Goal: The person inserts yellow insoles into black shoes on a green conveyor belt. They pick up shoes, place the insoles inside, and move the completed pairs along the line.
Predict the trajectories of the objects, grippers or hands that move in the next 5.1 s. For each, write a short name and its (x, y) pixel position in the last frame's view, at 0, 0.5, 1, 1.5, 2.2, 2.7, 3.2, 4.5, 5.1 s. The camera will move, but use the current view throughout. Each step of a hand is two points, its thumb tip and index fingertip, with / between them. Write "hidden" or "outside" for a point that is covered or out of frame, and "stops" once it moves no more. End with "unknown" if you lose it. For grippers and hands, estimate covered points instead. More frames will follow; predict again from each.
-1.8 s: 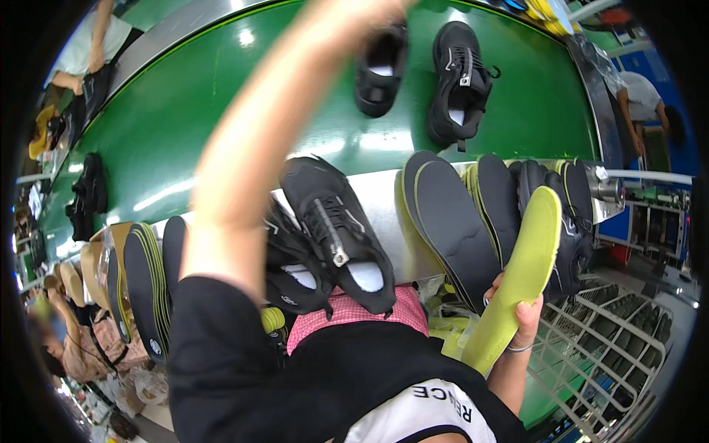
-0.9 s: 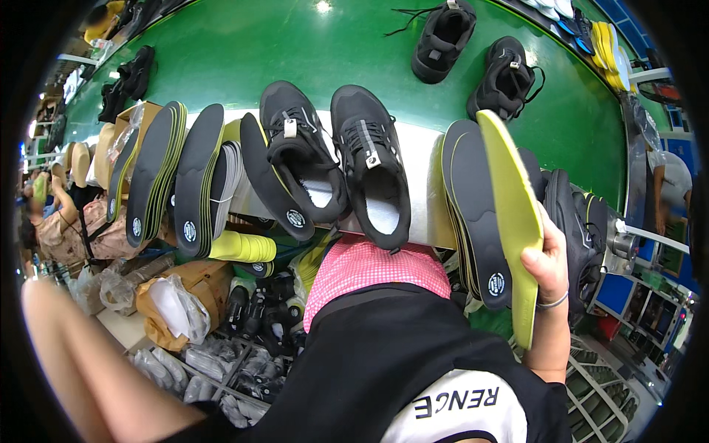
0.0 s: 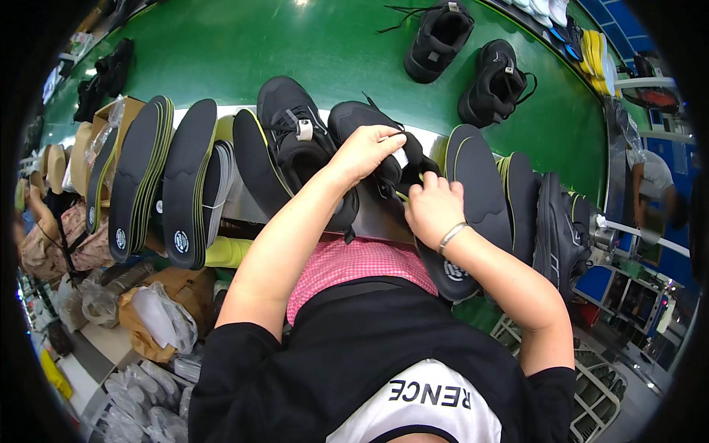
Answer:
black insole with yellow underside: (434, 227) (452, 227) (434, 223) (436, 210) (447, 220) (449, 218) hidden (423, 210) (435, 206)
black insole with yellow underside: (257, 166) (257, 166) (257, 166) (257, 166) (257, 166) (257, 166) (257, 166) (257, 166) (266, 181)
black sneaker: (382, 153) (387, 160) (389, 164) (392, 166) (394, 163) (406, 168) (399, 166) (396, 174) (403, 169)
left hand: (407, 140)/(406, 138) (408, 181)/(395, 155) (401, 143)/(397, 142) (406, 152)/(403, 149) (424, 176)/(415, 163) (419, 165)/(412, 156) (418, 166)/(415, 153) (402, 173)/(400, 160) (283, 206)/(248, 199)
right hand: (416, 211)/(420, 201) (457, 253)/(470, 252) (430, 215)/(437, 218) (424, 217)/(431, 216) (442, 224)/(450, 224) (432, 213)/(443, 212) (432, 209)/(435, 207) (447, 208)/(446, 192) (432, 251)/(431, 212)

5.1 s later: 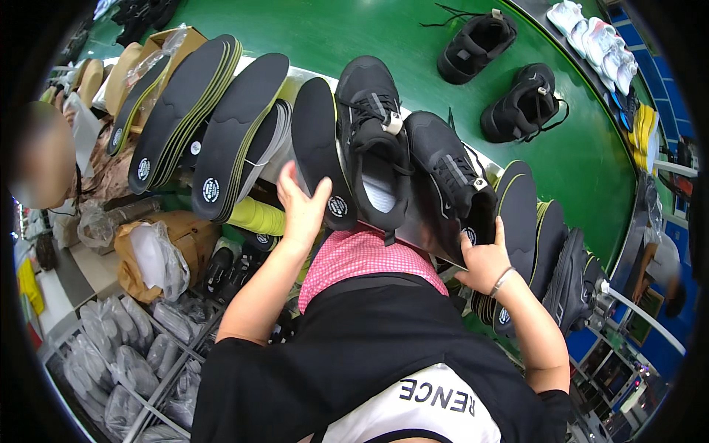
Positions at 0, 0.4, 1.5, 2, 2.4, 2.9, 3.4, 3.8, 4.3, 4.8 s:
black insole with yellow underside: (319, 153) (326, 171) (463, 226) (430, 201) (398, 163) (415, 186) hidden hidden hidden (403, 187)
black sneaker: (452, 183) (457, 182) (446, 168) stops
black sneaker: (373, 142) (373, 142) (370, 131) (369, 142) (363, 145) (365, 147) (356, 145) stops
left hand: (332, 183)/(296, 166) (335, 201)/(323, 174) (390, 160)/(388, 150) (403, 136)/(401, 114) (390, 120)/(383, 114) (391, 121)/(384, 115) stops
right hand: (459, 268)/(468, 232) (463, 255)/(475, 238) (467, 258)/(481, 243) (447, 234)/(453, 232) (386, 192)/(399, 175) (423, 215)/(436, 213) (401, 184)/(404, 182) (407, 191)/(408, 188) (414, 202)/(418, 200) (411, 220)/(413, 204)

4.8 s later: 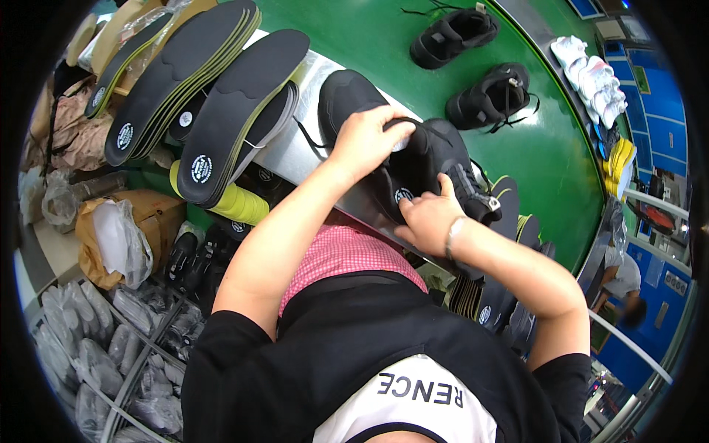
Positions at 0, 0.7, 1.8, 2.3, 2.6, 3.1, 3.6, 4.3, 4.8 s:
black sneaker: (463, 179) (463, 179) (479, 41) outside outside stops
black sneaker: (371, 144) (378, 139) outside outside outside stops
black sneaker: (453, 37) (453, 37) (453, 37) (453, 37) (449, 18) (429, 107) (415, 146) stops
black sneaker: (489, 97) (489, 97) (489, 97) (466, 95) (461, 97) (431, 179) (425, 182) (421, 191) (423, 189)
left hand: (410, 130)/(403, 117) (413, 160)/(422, 148) (418, 23)/outside outside (419, 34)/(431, 20) (379, 198)/(376, 175) (432, 212)/(470, 189) (456, 187)/(452, 166) (458, 186)/(454, 163)
right hand: (410, 224)/(411, 207) (396, 193)/(391, 187) (560, 133)/(562, 119) (453, 123)/(468, 107) (458, 128)/(470, 115) (437, 261)/(441, 237) (454, 217)/(471, 189) (467, 178)/(455, 182) (466, 176)/(456, 182)

